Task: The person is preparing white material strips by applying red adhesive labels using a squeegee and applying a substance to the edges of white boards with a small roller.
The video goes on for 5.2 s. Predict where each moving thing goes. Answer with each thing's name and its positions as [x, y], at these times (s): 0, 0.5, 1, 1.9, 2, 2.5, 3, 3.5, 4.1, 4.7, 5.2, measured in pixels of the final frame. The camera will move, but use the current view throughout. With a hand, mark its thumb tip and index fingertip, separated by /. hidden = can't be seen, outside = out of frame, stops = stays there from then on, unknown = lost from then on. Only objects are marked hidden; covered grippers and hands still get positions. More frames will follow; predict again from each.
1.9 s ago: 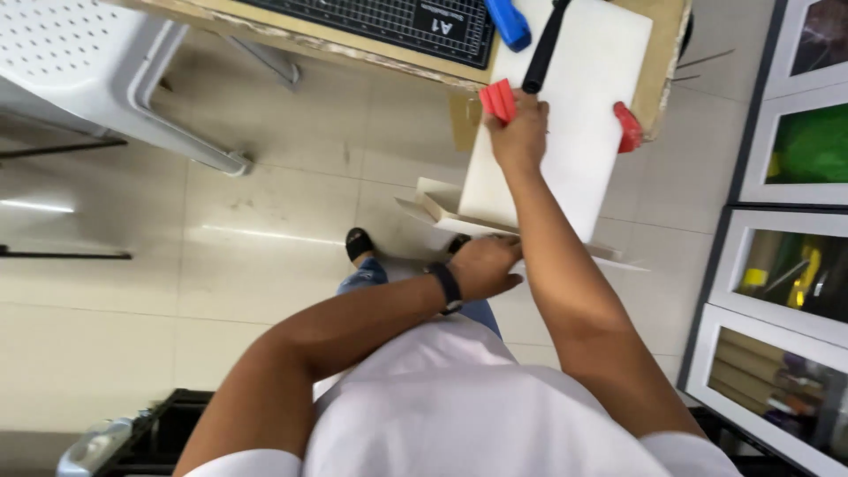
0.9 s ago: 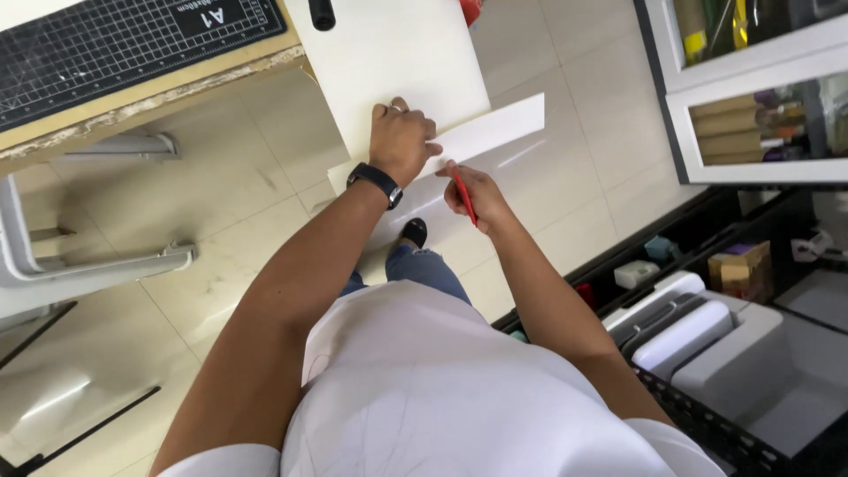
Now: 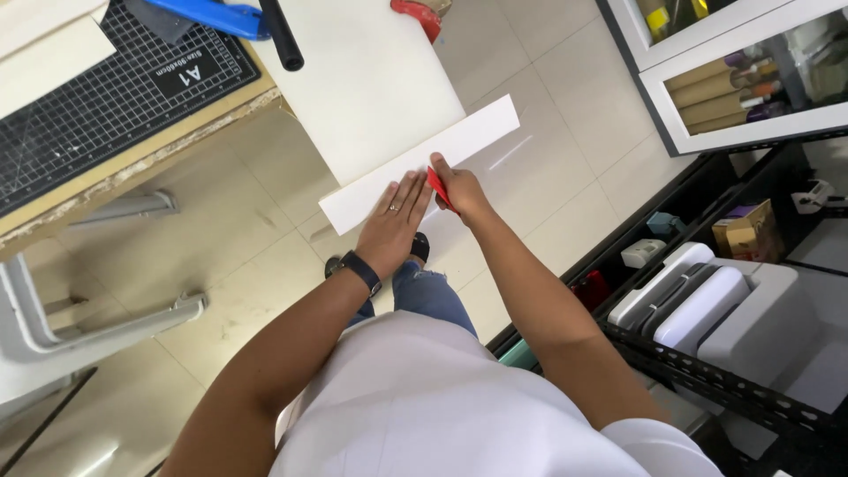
red plastic squeegee: [439, 187] [428, 170] [446, 155] [495, 128] [490, 124] [444, 153] [473, 135] [469, 146] [367, 198] [408, 173] [352, 206]
left hand: [413, 223]/[430, 182] [405, 215]/[415, 168] [390, 203]/[402, 160] [393, 208]/[387, 162] [396, 204]/[391, 160] [392, 203]/[390, 159] [392, 205]/[389, 160] [359, 231]/[295, 173] [371, 223]/[311, 175] [366, 236]/[313, 179] [360, 241]/[314, 185]
right hand: [436, 155]/[429, 190] [437, 189]/[440, 154] [463, 179]/[450, 150] [503, 158]/[505, 122] [501, 155]/[503, 109] [459, 181]/[448, 146] [486, 165]/[484, 138] [477, 170]/[482, 141] [386, 220]/[369, 187] [419, 197]/[415, 170] [373, 221]/[353, 194]

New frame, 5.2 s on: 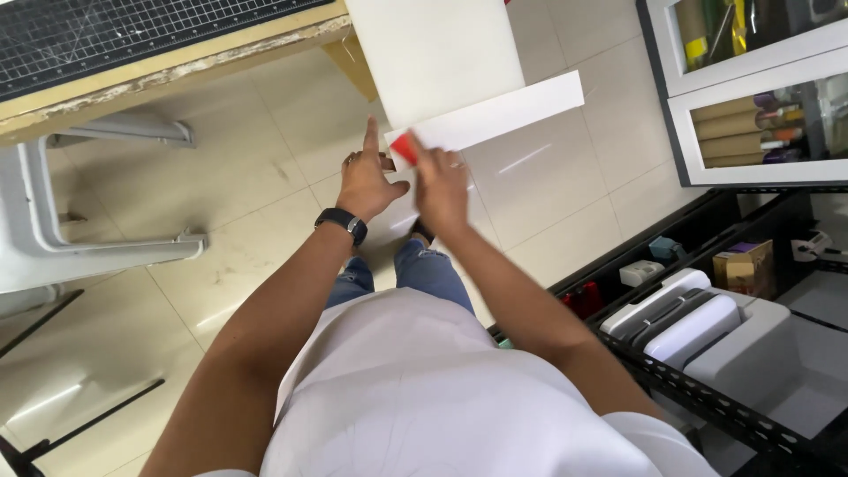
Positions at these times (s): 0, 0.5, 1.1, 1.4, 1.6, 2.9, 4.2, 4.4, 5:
red plastic squeegee: [405, 148] [412, 151] [406, 158] [405, 160] [395, 155] [401, 159] [452, 135] [536, 101] [549, 111]
long white folded cardboard piece: [484, 119] [481, 119] [481, 122] [482, 121] [482, 122] [448, 133] [439, 139] [439, 139] [454, 136]
left hand: [404, 187]/[369, 121] [407, 189]/[368, 126] [407, 189]/[368, 128] [408, 188]/[369, 129] [409, 189]/[369, 130] [372, 187]/[334, 129] [362, 191]/[326, 134] [363, 191]/[327, 135] [445, 169]/[440, 130]
right hand: [420, 169]/[411, 135] [428, 152]/[410, 143] [421, 154]/[405, 154] [422, 153]/[406, 154] [412, 147]/[397, 147] [420, 182]/[408, 149] [467, 160]/[455, 127] [536, 126]/[546, 89] [558, 123]/[551, 108]

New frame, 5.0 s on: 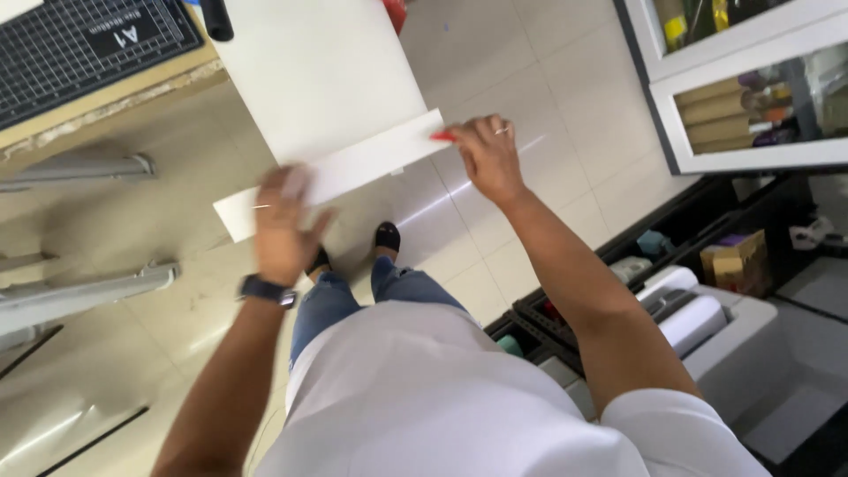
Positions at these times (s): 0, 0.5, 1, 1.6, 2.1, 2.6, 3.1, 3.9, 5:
red plastic squeegee: [444, 135] [430, 138] [435, 140] [438, 139] [419, 125] [386, 140] [301, 170] [372, 163] [328, 180]
long white folded cardboard piece: [331, 175] [333, 176] [333, 177] [333, 178] [334, 178] [326, 178] [326, 174] [377, 163] [370, 156]
left hand: [331, 208]/[309, 173] [392, 170]/[391, 154] [387, 172]/[388, 157] [387, 171]/[388, 157] [371, 179]/[368, 164] [356, 182]/[343, 165] [354, 186]/[257, 145] [325, 207]/[237, 174] [331, 200]/[243, 179]
right hand: [456, 146]/[444, 133] [443, 138]/[431, 134] [447, 139]/[438, 134] [449, 142]/[442, 134] [432, 123]/[417, 117] [400, 140]/[375, 130] [323, 169]/[277, 150] [387, 166]/[361, 149] [342, 181]/[321, 174]

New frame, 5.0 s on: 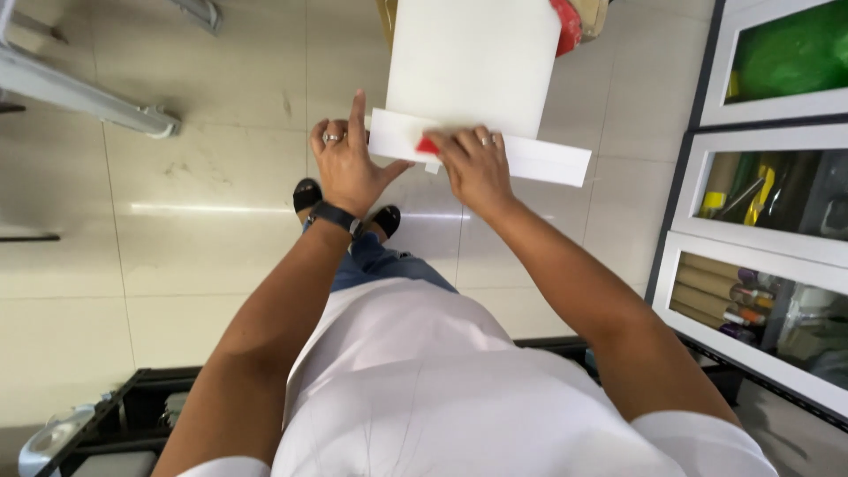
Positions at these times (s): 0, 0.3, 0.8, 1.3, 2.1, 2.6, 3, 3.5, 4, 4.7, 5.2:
red plastic squeegee: [429, 144] [405, 141] [383, 134] [378, 123] [431, 132] [376, 125] [550, 157] [528, 157] [423, 140] [383, 125] [383, 126]
left hand: [410, 163]/[358, 93] [407, 155]/[354, 93] [397, 155]/[350, 92] [398, 154]/[353, 94] [405, 159]/[353, 86] [397, 158]/[351, 87] [390, 160]/[354, 88] [377, 169]/[353, 91] [368, 137]/[369, 127] [377, 140]/[374, 134] [377, 141]/[375, 135]
right hand: [440, 154]/[428, 135] [425, 145]/[404, 129] [407, 137]/[383, 123] [407, 123]/[379, 110] [449, 141]/[430, 117] [406, 139]/[373, 109] [544, 171]/[570, 144] [515, 166]/[537, 161] [421, 162]/[435, 136] [394, 137]/[385, 122] [393, 139]/[386, 120]

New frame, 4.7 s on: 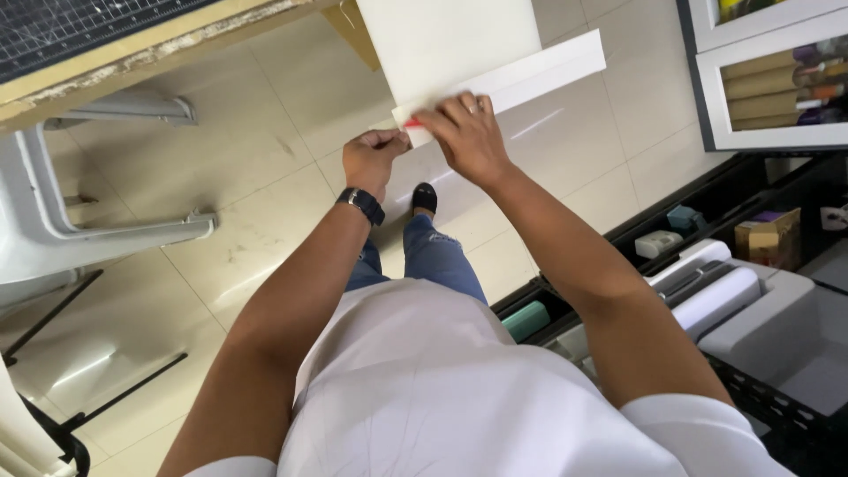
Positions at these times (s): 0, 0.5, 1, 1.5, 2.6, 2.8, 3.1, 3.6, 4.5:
red plastic squeegee: [415, 122] [413, 122] [424, 118] [404, 135] [563, 71] [418, 119] [503, 83] [457, 106] [569, 82]
long white folded cardboard piece: [500, 87] [501, 88] [502, 88] [484, 97] [452, 107] [449, 105] [449, 108] [448, 107] [457, 110]
left hand: [411, 137]/[404, 133] [411, 138]/[406, 133] [422, 159]/[401, 130] [405, 157]/[390, 142] [376, 168]/[357, 151] [372, 167]/[355, 151] [371, 169]/[355, 149] [371, 168]/[355, 151] [512, 111]/[515, 89]
right hand: [429, 126]/[415, 118] [427, 128]/[413, 116] [436, 148]/[432, 103] [434, 159]/[412, 120] [562, 94]/[582, 60] [435, 147]/[422, 114] [507, 112]/[517, 93] [471, 125]/[464, 97] [577, 87]/[575, 78]

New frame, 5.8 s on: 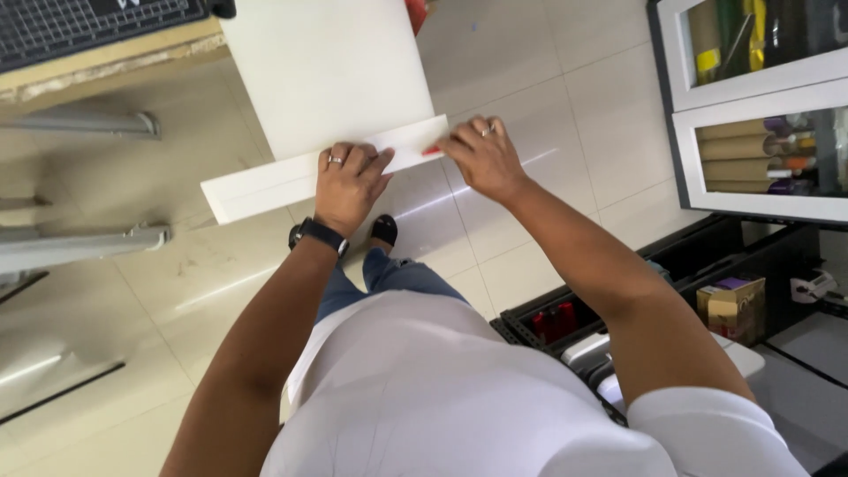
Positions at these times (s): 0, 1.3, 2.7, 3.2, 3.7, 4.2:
red plastic squeegee: [433, 150] [432, 135] [425, 135] [437, 148] [378, 164] [314, 169]
long white folded cardboard piece: [327, 170] [325, 170] [315, 169] [361, 167] [362, 163] [339, 162]
left hand: [390, 169]/[390, 154] [386, 170]/[388, 152] [235, 223]/[134, 151] [286, 202]/[211, 148] [298, 202]/[233, 149] [274, 209]/[212, 159]
right hand: [446, 149]/[437, 146] [441, 139]/[437, 130] [430, 150]/[433, 114] [434, 161]/[450, 133] [376, 178]/[388, 159] [323, 197]/[325, 176]

